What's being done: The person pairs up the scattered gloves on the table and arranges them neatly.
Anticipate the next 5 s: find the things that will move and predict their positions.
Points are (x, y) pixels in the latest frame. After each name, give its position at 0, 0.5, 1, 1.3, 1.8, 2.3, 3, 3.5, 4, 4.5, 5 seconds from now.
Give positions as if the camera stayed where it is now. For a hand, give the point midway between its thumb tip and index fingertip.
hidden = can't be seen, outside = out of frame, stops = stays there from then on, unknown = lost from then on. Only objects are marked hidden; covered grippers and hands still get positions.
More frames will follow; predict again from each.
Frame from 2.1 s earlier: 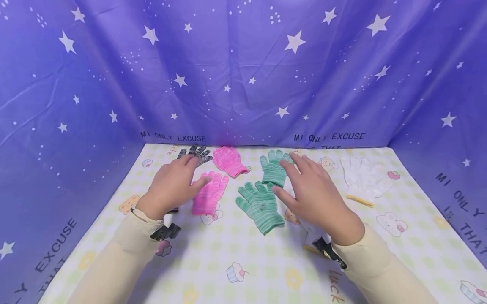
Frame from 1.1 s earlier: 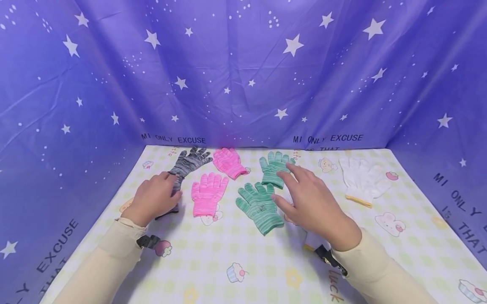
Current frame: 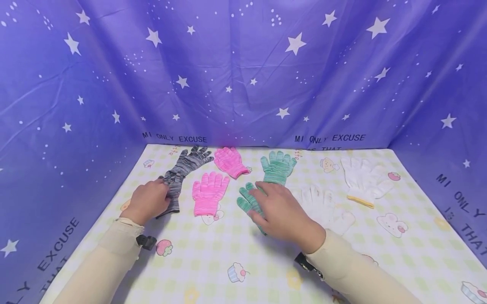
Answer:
black and gray knit glove: (170, 193) (171, 192) (171, 192) (169, 191) (162, 192) (159, 202) (158, 222) (160, 222) (163, 217) stops
left hand: (171, 200) (173, 200) (172, 199) (167, 194) (160, 188) (158, 197) (155, 224) (157, 232) (160, 218) (176, 196) (181, 178)
right hand: (256, 201) (251, 207) (253, 206) (254, 206) (253, 206) (253, 208) (251, 212) (252, 220) (245, 211) (238, 205) (232, 201)

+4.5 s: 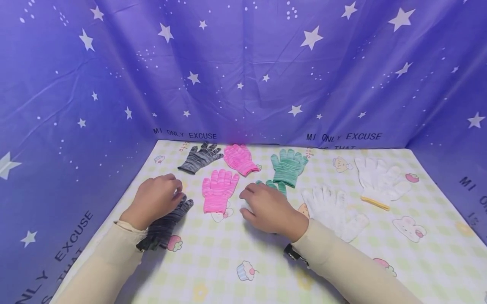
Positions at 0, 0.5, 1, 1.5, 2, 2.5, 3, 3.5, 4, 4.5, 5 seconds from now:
black and gray knit glove: (200, 158) (200, 158) (201, 158) (204, 156) (205, 156) (205, 156) (204, 155) (201, 147) (204, 146) (214, 163) (221, 191)
left hand: (186, 193) (191, 175) (195, 168) (201, 162) (203, 164) (202, 163) (200, 158) (195, 149) (196, 148) (204, 165) (209, 197)
right hand: (248, 204) (242, 200) (237, 198) (236, 204) (236, 206) (237, 207) (239, 208) (241, 205) (242, 200) (250, 210) (261, 221)

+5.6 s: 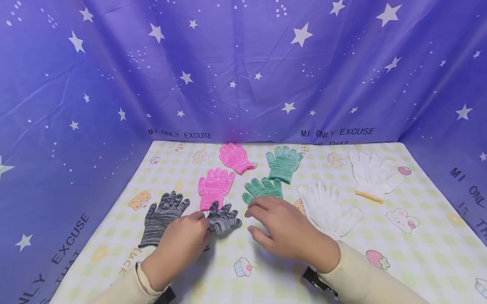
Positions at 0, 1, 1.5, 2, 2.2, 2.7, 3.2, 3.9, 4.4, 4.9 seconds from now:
black and gray knit glove: (162, 220) (162, 220) (162, 220) (163, 219) (164, 220) (165, 224) (166, 224) (155, 230) stops
black and gray knit glove: (218, 222) (216, 230) (211, 233) (208, 233) (207, 233) (207, 235) (206, 235) (204, 236) (194, 229) (179, 224)
left hand: (210, 232) (215, 235) (182, 205) (170, 219) (170, 220) (174, 224) (166, 214) (145, 219) (152, 213) (157, 221)
right hand: (254, 223) (249, 227) (237, 228) (226, 232) (222, 236) (222, 239) (222, 239) (221, 238) (211, 227) (196, 221)

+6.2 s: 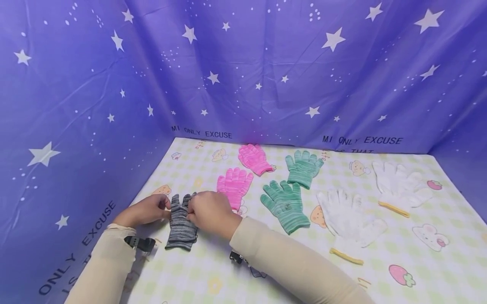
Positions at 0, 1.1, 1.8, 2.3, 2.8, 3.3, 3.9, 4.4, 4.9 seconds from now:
black and gray knit glove: (173, 226) (175, 221) (175, 222) (181, 221) (178, 221) (179, 222) hidden hidden hidden
black and gray knit glove: (183, 222) (183, 222) (185, 221) (191, 219) (185, 218) (185, 219) (184, 229) (187, 227) (200, 213)
left hand: (175, 214) (181, 205) (180, 204) (190, 198) (182, 193) (185, 195) (195, 208) (198, 205) (225, 178)
right hand: (195, 218) (193, 229) (201, 215) (217, 207) (212, 198) (209, 199) (202, 225) (204, 216) (239, 191)

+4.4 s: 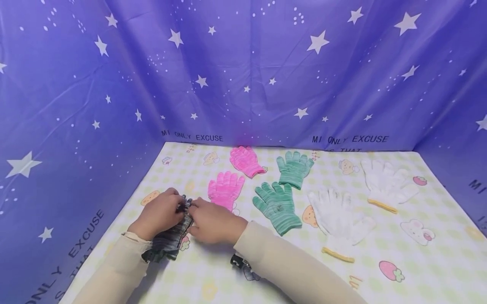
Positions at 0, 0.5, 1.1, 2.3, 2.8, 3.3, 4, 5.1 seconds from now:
black and gray knit glove: (175, 233) (170, 216) stops
pink knit glove: (224, 191) (224, 191) (224, 191) (232, 194) (232, 193) (232, 193) (229, 198) (230, 220)
left hand: (189, 209) (215, 181) (225, 183) (228, 201) (228, 202) (228, 201) (226, 194) (224, 212)
right hand: (195, 220) (229, 194) (259, 183) (274, 191) (277, 191) (279, 189) (282, 187) (300, 173)

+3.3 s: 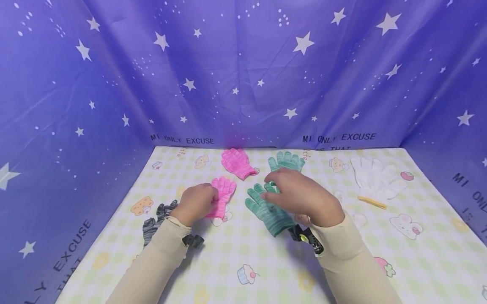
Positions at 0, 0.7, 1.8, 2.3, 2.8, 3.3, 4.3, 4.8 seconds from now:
pink knit glove: (221, 197) (218, 201) (220, 224) (222, 229) (224, 231) (224, 231) (218, 230) (218, 230)
left hand: (219, 204) (217, 197) (215, 216) (215, 226) (220, 231) (220, 235) (214, 208) (213, 201)
right hand: (269, 191) (272, 188) (290, 173) (293, 174) (295, 175) (294, 177) (268, 176) (256, 162)

